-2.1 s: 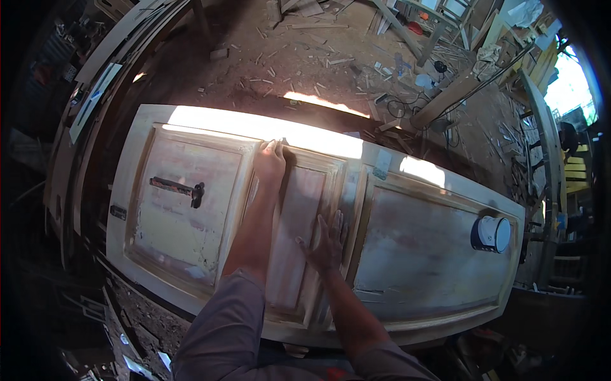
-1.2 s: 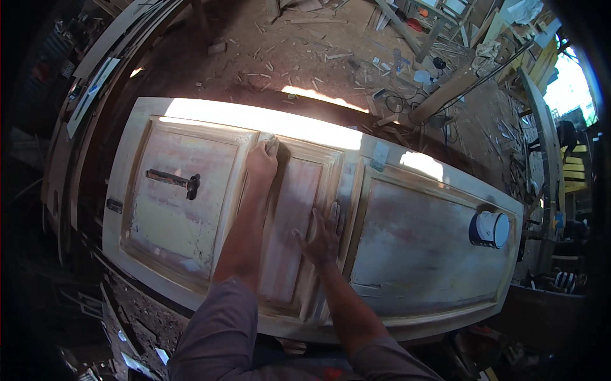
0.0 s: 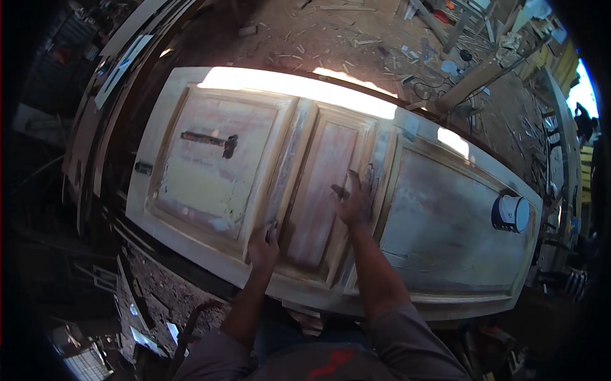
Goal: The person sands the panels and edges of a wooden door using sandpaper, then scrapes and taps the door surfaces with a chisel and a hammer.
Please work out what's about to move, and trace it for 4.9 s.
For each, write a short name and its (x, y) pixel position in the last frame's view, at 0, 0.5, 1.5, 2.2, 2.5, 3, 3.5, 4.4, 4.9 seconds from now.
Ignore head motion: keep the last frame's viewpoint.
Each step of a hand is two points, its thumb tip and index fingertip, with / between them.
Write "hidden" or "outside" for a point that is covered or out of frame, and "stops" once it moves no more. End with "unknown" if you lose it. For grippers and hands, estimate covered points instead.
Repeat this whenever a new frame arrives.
folded sandpaper: (271, 231) (253, 301) (231, 245) (220, 207) (237, 202) (222, 225) (216, 233) (222, 181) (210, 184)
hammer: (210, 141) (210, 141) (210, 141) (210, 141) (210, 141) (210, 141) (210, 141) (210, 141) (221, 132)
left hand: (274, 230)/(272, 224) (264, 285)/(261, 282) (205, 237)/(189, 234) stops
right hand: (332, 193)/(351, 172) (324, 209)/(339, 183) (261, 255)/(260, 252) (260, 216)/(251, 207) (270, 196)/(270, 178) (262, 219)/(254, 207) (252, 226)/(248, 223) (253, 173)/(256, 157) (225, 141)/(236, 124)

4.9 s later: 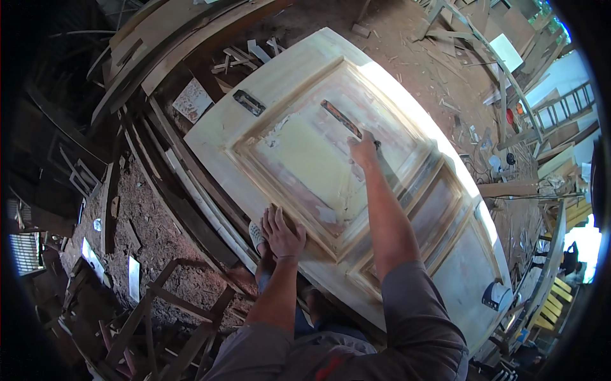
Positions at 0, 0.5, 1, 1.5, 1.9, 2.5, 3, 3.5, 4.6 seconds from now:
hammer: (349, 125) (385, 196) (372, 251) (372, 244) (372, 242) (369, 251) (370, 265) (383, 255) (390, 228)
flat dark chisel blade: (249, 102) (249, 102) (244, 107) (242, 104) (284, 146) (342, 222) (347, 224) stops
left hand: (296, 221)/(279, 207) (292, 224)/(275, 210) (249, 111)/(223, 112) (246, 106)/(233, 109) (274, 158)/(272, 151) (336, 225)/(332, 217) (342, 230)/(333, 221) stops
right hand: (349, 136)/(364, 126) (378, 195)/(385, 190) (362, 248)/(370, 249) (364, 242)/(372, 245) (363, 242)/(371, 244) (360, 254)/(376, 243) (361, 269)/(373, 254) (373, 257)/(387, 242) (382, 234)/(389, 211)

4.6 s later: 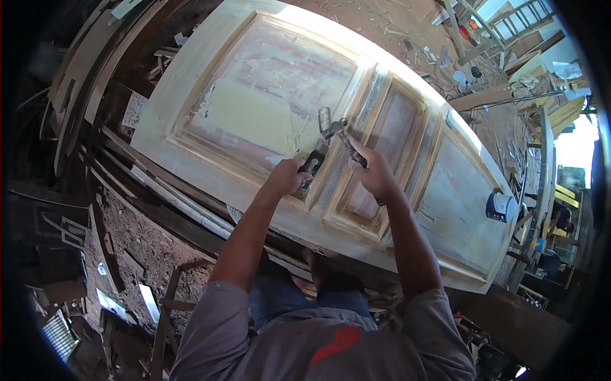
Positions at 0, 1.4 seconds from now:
hammer: (354, 154) (376, 173)
flat dark chisel blade: (311, 167) (257, 167)
left hand: (311, 177)/(301, 168) (267, 173)/(263, 173)
right hand: (351, 165)/(353, 139) (369, 180)/(375, 159)

